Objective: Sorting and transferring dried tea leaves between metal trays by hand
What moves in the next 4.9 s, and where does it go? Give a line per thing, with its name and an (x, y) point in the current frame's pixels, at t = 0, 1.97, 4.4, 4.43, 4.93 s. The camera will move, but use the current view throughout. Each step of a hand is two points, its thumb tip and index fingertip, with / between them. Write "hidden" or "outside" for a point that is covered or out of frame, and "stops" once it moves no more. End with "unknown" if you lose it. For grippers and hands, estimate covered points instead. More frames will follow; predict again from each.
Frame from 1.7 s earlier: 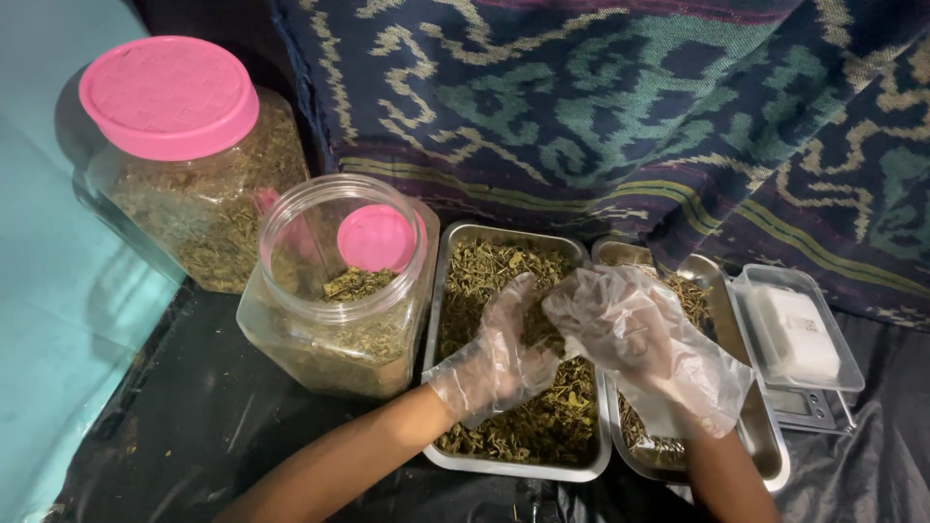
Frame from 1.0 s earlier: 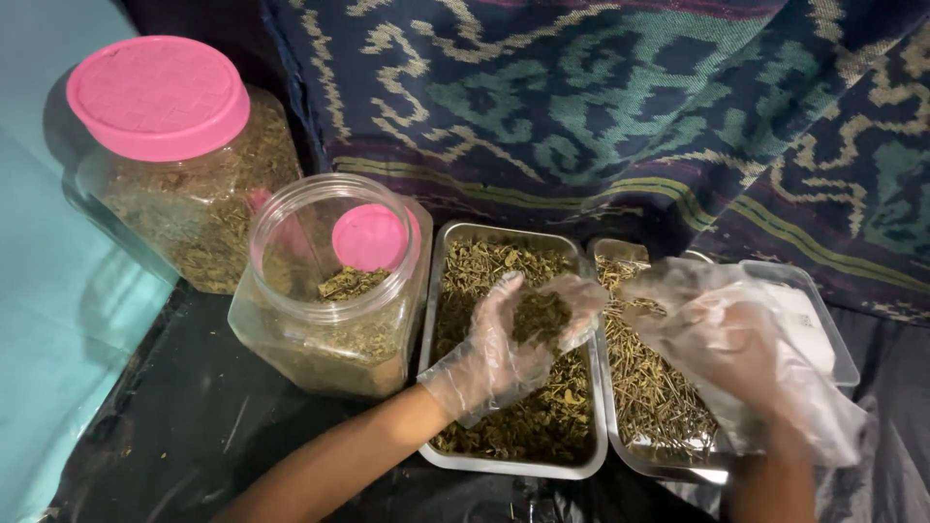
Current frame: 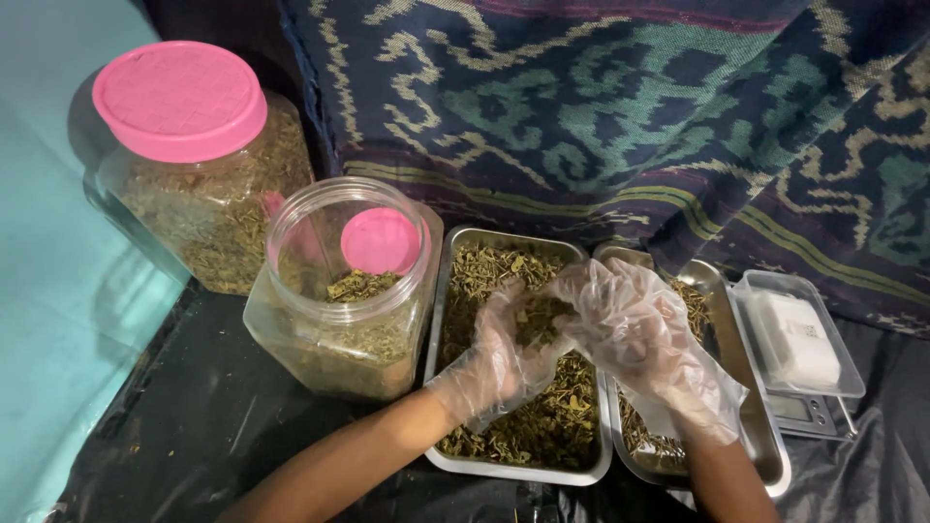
handful of dried tea leaves: (539, 318) (538, 329) (545, 340) (546, 339) (547, 347)
left hand: (517, 277)/(563, 289) (526, 276)/(577, 282) (563, 362)/(529, 288) (568, 364)/(539, 284) (564, 330)/(567, 315)
right hand: (626, 272)/(591, 282) (610, 318)/(606, 310) (752, 291)/(699, 279) (736, 285)/(706, 282) (737, 294)/(686, 294)

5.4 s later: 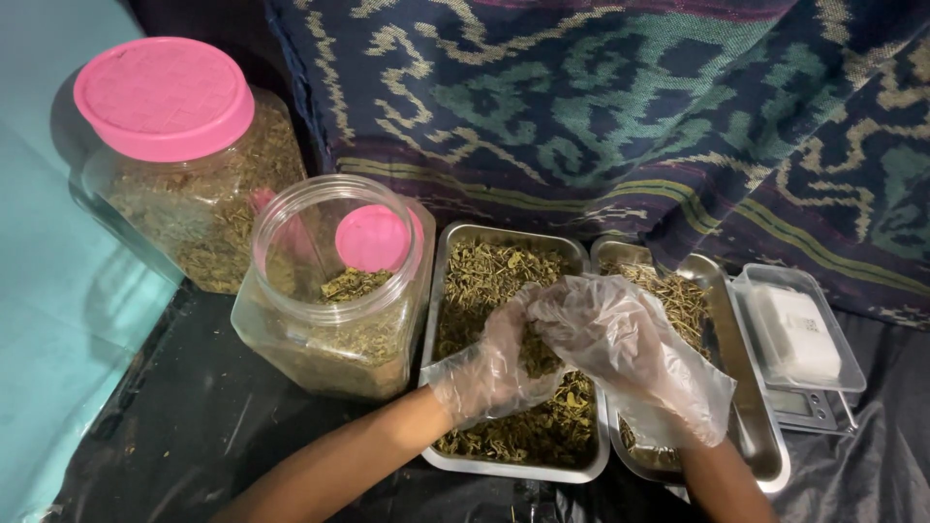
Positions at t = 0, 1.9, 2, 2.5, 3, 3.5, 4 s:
left hand: (554, 341)/(558, 298) (572, 356)/(567, 287) (537, 300)/(579, 285) (523, 276)/(574, 278) (520, 269)/(592, 284) (517, 277)/(551, 297) (513, 297)/(537, 348)
right hand: (643, 284)/(619, 293) (588, 335)/(587, 315) (589, 331)/(592, 319) (660, 339)/(652, 324) (797, 332)/(754, 306) (732, 368)/(755, 333) (738, 331)/(687, 300)

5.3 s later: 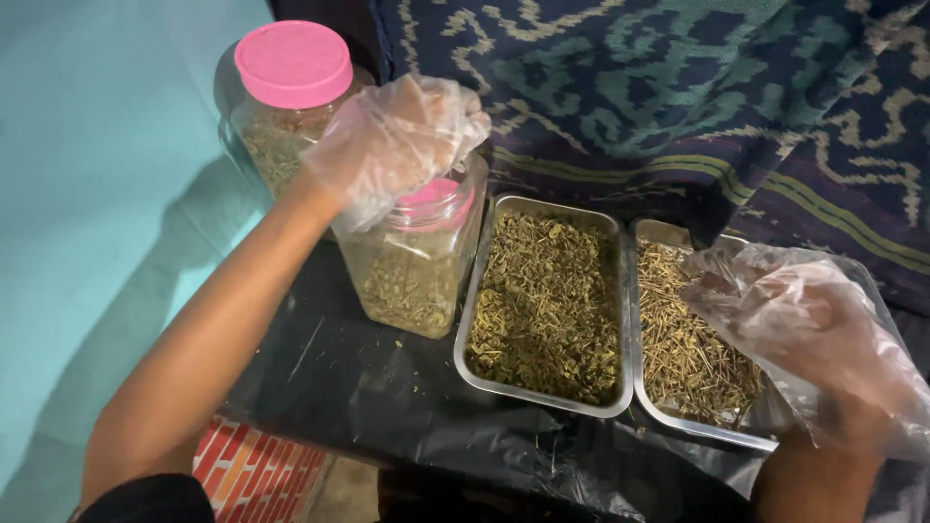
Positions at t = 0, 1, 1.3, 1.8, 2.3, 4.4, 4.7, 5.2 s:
left hand: (414, 125)/(445, 79) (451, 175)/(389, 177) (416, 184)/(424, 165) (387, 213)/(426, 174) (459, 111)/(467, 109) (561, 217)/(546, 215) (567, 227)/(573, 213) (554, 222)/(577, 220)
right hand: (818, 292)/(815, 296) (790, 282)/(771, 283) (799, 305)/(743, 282) (753, 277)/(688, 262) (676, 257)/(668, 260) (574, 308)/(565, 309) (561, 293)/(568, 287) (622, 278)/(596, 264)

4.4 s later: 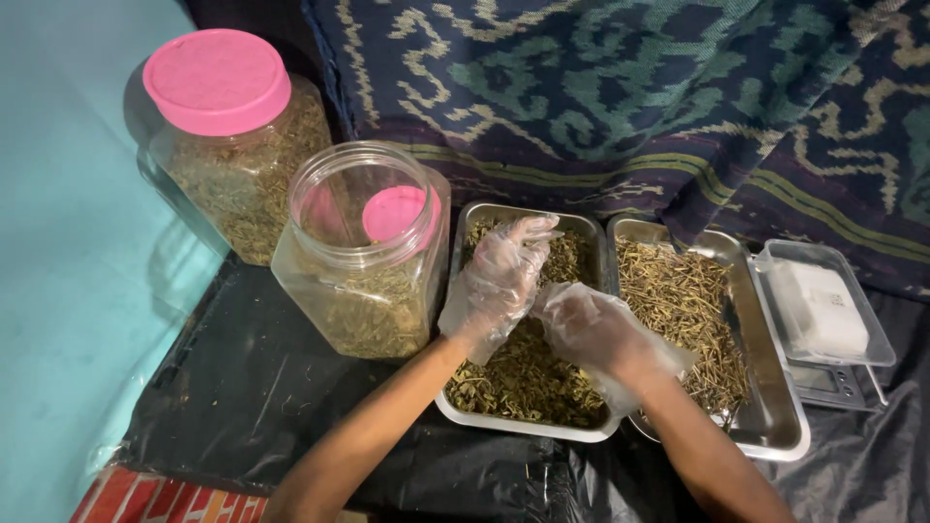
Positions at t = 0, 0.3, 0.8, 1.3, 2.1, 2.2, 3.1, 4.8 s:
handful of dried tea leaves: hidden hidden hidden (549, 293) (543, 305) (543, 305) (541, 303) (532, 305)
left hand: (531, 236)/(515, 234) (538, 244)/(544, 227) (525, 236)/(549, 231) (563, 312)/(562, 276) (555, 273)/(551, 274) (553, 275)/(556, 282) (545, 278)/(557, 282) (527, 266)/(566, 279)
right hand: (552, 324)/(543, 325) (537, 313)/(544, 303) (600, 292)/(572, 278) (670, 344)/(589, 278) (571, 265)/(548, 256) (574, 262)/(551, 254) (582, 270)/(568, 265) (855, 355)/(803, 298)

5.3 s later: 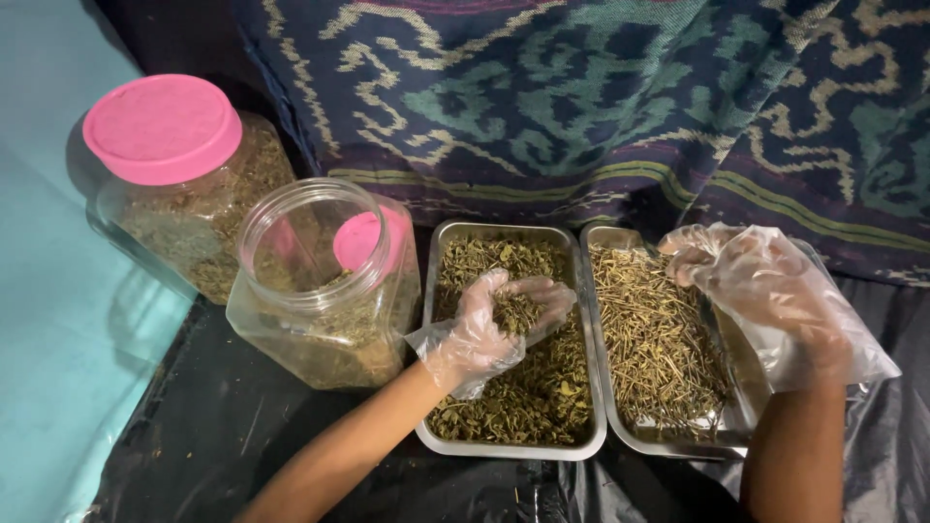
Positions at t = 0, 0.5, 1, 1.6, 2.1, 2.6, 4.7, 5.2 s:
left hand: (508, 270)/(548, 282) (506, 278)/(540, 280) (537, 298)/(522, 272) (539, 301)/(519, 268) (505, 265)/(546, 267) (506, 257)/(561, 275) (550, 317)/(525, 269) (492, 290)/(501, 272)
right hand: (772, 242)/(703, 249) (601, 295)/(586, 271) (597, 278)/(580, 281) (576, 291)/(576, 278) (674, 267)/(641, 252) (695, 264)/(684, 238) (567, 316)/(575, 296) (593, 277)/(594, 274)

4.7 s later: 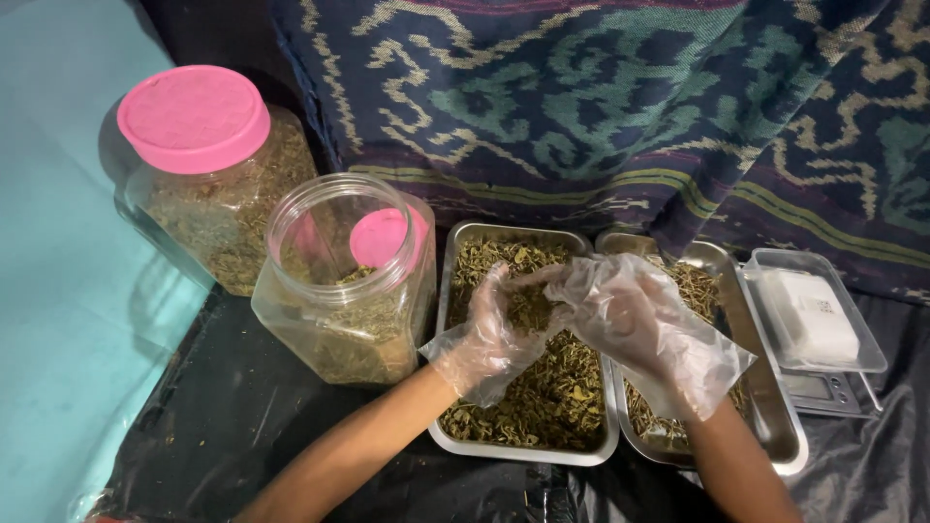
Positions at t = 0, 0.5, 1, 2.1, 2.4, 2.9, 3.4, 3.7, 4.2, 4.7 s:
left hand: (558, 321)/(535, 273) (500, 292)/(509, 275) (528, 308)/(507, 268) (501, 256)/(566, 267) (500, 257)/(563, 266) (501, 257)/(569, 267) (521, 258)/(572, 265) (518, 259)/(573, 269) (520, 259)/(569, 269) (539, 275)/(564, 275)
right hand: (576, 321)/(584, 301) (602, 283)/(603, 280) (617, 278)/(578, 284) (769, 261)/(712, 252) (812, 265)/(790, 245) (758, 258)/(724, 245) (680, 258)/(625, 274) (660, 255)/(612, 271) (639, 265)/(603, 276) (575, 316)/(576, 297)

